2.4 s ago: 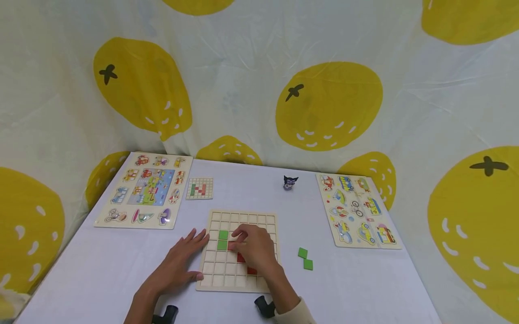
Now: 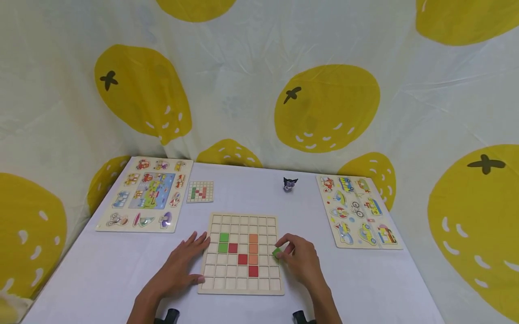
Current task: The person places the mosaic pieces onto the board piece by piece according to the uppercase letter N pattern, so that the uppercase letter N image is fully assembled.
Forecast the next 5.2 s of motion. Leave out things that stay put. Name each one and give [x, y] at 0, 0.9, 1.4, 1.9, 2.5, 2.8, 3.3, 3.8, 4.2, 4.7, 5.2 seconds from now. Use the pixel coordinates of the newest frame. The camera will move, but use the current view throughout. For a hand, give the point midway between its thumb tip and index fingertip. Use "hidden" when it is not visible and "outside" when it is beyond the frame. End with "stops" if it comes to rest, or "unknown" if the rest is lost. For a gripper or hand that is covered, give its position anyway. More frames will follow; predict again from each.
green square mosaic tile: [277, 254] [234, 261] [224, 261] stops
green square mosaic tile: [309, 266] [309, 266] [309, 266] [309, 266] [309, 266] [309, 266] [309, 266] [309, 266] [309, 266] [305, 265] [296, 267]
right hand: [282, 253] [241, 260] [232, 261] [227, 260] [227, 261] [226, 260] [240, 261] [285, 259] [314, 268] [312, 269] [305, 270]

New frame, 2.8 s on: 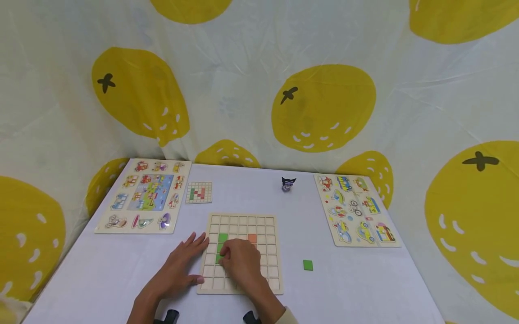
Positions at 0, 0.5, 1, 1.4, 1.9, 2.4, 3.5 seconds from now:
green square mosaic tile: [308, 265] [308, 265] [308, 265] [308, 265] [304, 264] [294, 266] [232, 272]
right hand: [225, 260] [238, 260] [284, 258] [313, 267] [310, 267] [304, 269] [239, 274]

